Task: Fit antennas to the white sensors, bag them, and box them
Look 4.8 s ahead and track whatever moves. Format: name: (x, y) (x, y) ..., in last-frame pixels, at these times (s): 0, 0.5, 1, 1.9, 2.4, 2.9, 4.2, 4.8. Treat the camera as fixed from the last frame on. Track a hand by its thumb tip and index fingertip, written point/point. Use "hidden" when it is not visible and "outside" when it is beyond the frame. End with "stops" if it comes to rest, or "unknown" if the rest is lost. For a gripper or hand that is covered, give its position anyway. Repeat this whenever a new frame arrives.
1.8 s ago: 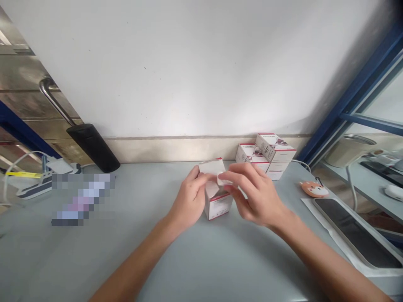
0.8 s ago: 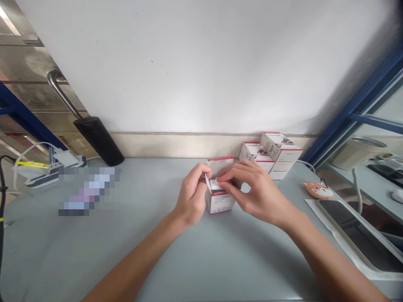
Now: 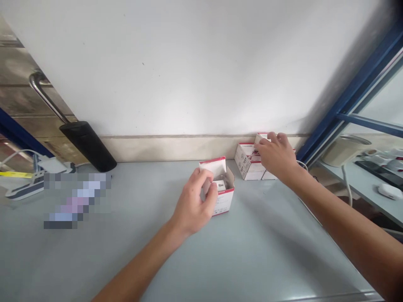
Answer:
white and red cardboard box: (221, 191) (220, 191) (218, 191) (218, 190) (216, 194) (217, 196) (197, 181) (177, 165)
left hand: (212, 184)/(211, 189) (220, 190)/(220, 188) (221, 190)/(222, 186) (222, 191)/(220, 186) (220, 190)/(214, 181) (219, 191)/(216, 179) (189, 172)/(190, 174) (171, 182)/(172, 165)
right hand: (266, 152)/(258, 154) (257, 146)/(251, 147) (230, 184)/(221, 179) (230, 179)/(228, 182) (229, 186)/(227, 181) (229, 188)/(230, 175) (208, 202)/(200, 182) (180, 181)/(169, 169)

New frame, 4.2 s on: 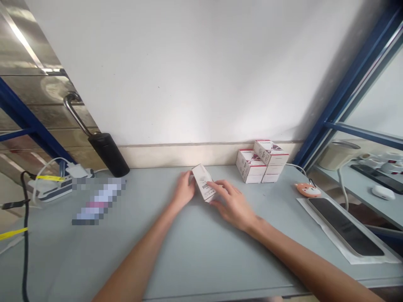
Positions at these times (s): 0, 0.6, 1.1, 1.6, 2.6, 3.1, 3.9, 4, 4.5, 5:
white and red cardboard box: (204, 183) (185, 170) stops
white and red cardboard box: (251, 161) (251, 161) (247, 160) (233, 165) (234, 194) (228, 186) (227, 187) (226, 184) (223, 182) (227, 184)
white motion sensor with antenna: hidden hidden hidden hidden hidden hidden (228, 192) (227, 189) stops
left hand: (196, 176)/(197, 178) (180, 186)/(180, 171) (184, 184)/(188, 167) (215, 182)/(214, 175) (226, 201)/(238, 203) (221, 196)/(226, 193) (231, 199)/(223, 180) (230, 198)/(221, 181) (225, 194)/(216, 177) (227, 194)/(220, 195)
right hand: (213, 202)/(206, 184) (187, 185)/(178, 174) (242, 172)/(239, 160) (237, 179)/(241, 166) (243, 175)/(237, 179) (240, 197)/(230, 190) (238, 189)/(234, 189) (238, 188)/(234, 188) (253, 169)/(251, 169) (250, 181)/(242, 178)

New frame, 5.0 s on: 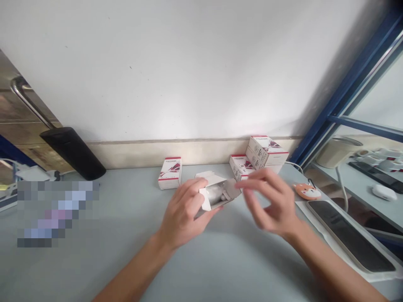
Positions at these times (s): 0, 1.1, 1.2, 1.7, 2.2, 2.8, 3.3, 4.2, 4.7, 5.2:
white and red cardboard box: (214, 194) (209, 186) (212, 188) (215, 191) (217, 195) (218, 190) (214, 181) (202, 179) stops
white motion sensor with antenna: (214, 195) (208, 186) (212, 187) (213, 190) (217, 195) (223, 182) (260, 160) (250, 172) (219, 209) (214, 208)
clear plastic bag: hidden hidden hidden hidden hidden (226, 181) (261, 162) (251, 173) (221, 203) (232, 149)
left hand: (216, 203)/(206, 208) (203, 193)/(204, 193) (204, 195)/(209, 195) (205, 197)/(209, 203) (210, 201)/(215, 204) (209, 191)/(221, 173) (214, 176)/(224, 168) (227, 175)/(226, 163) (205, 193)/(226, 205) (207, 201)/(218, 199)
right hand: (243, 189)/(234, 184) (253, 169)/(250, 170) (253, 169)/(250, 170) (242, 178)/(236, 175) (233, 188)/(224, 191) (240, 182)/(231, 181) (285, 148)/(276, 153) (273, 152)/(268, 159) (236, 189)/(232, 191) (255, 127)/(249, 129)

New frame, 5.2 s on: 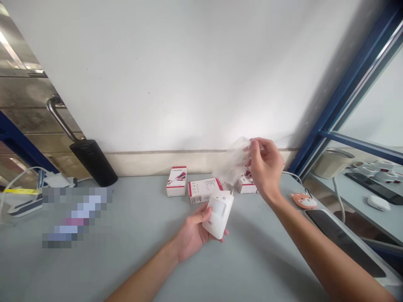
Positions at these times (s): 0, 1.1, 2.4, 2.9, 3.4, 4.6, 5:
white motion sensor with antenna: (218, 214) (212, 218) (211, 227) (212, 232) (211, 226) stops
clear plastic bag: (234, 163) (208, 174) stops
left hand: (212, 207)/(222, 207) (206, 210)/(222, 208) (206, 214)/(222, 227) (208, 217)/(222, 226) (205, 216)/(223, 223) (205, 217)/(223, 223) (203, 214)/(221, 222)
right hand: (253, 144)/(248, 145) (225, 187)/(223, 201) (290, 149)/(283, 158) unknown

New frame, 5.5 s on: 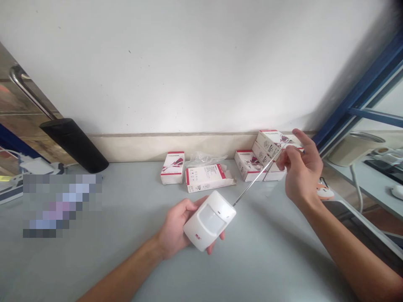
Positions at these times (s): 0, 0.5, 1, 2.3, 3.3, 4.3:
white motion sensor with antenna: (210, 221) (207, 215) (202, 206) (201, 203) (189, 189) (180, 182)
left hand: (201, 205)/(222, 214) (197, 203)/(220, 205) (193, 197)/(215, 196) (191, 196)/(213, 192) (179, 185)/(193, 176) (171, 180)/(184, 171)
right hand: (286, 148)/(293, 131) (260, 163)/(251, 155) (231, 194)/(219, 184) (230, 199)/(217, 176) (239, 183)/(227, 171) (210, 166)/(206, 163)

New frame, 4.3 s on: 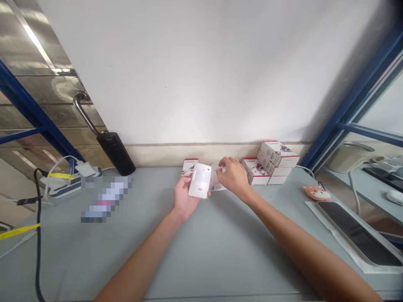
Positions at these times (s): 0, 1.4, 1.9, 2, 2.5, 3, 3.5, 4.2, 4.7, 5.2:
white motion sensor with antenna: (200, 180) (212, 185) (220, 193) (220, 191) (215, 190) (218, 190) (226, 185) (225, 189) (223, 192) (209, 181)
clear plastic bag: (217, 168) (225, 160) (229, 166) (228, 165) (234, 167) (230, 171) (226, 175) (227, 184) (225, 187) (215, 179)
left hand: (194, 178)/(203, 172) (208, 178)/(210, 168) (214, 183)/(217, 175) (214, 184)/(216, 176) (210, 182)/(213, 177) (211, 182)/(216, 177) (219, 188)/(217, 180) (226, 200)/(222, 187) (229, 201)/(224, 190) (210, 178)/(212, 171)
right hand: (222, 169)/(219, 167) (225, 174)/(222, 174) (235, 183)/(231, 182) (237, 183)/(232, 181) (236, 185)/(230, 182) (233, 185)/(232, 188) (230, 185)/(226, 183) (231, 197)/(228, 193) (228, 209)/(224, 199) (238, 175)/(236, 177)

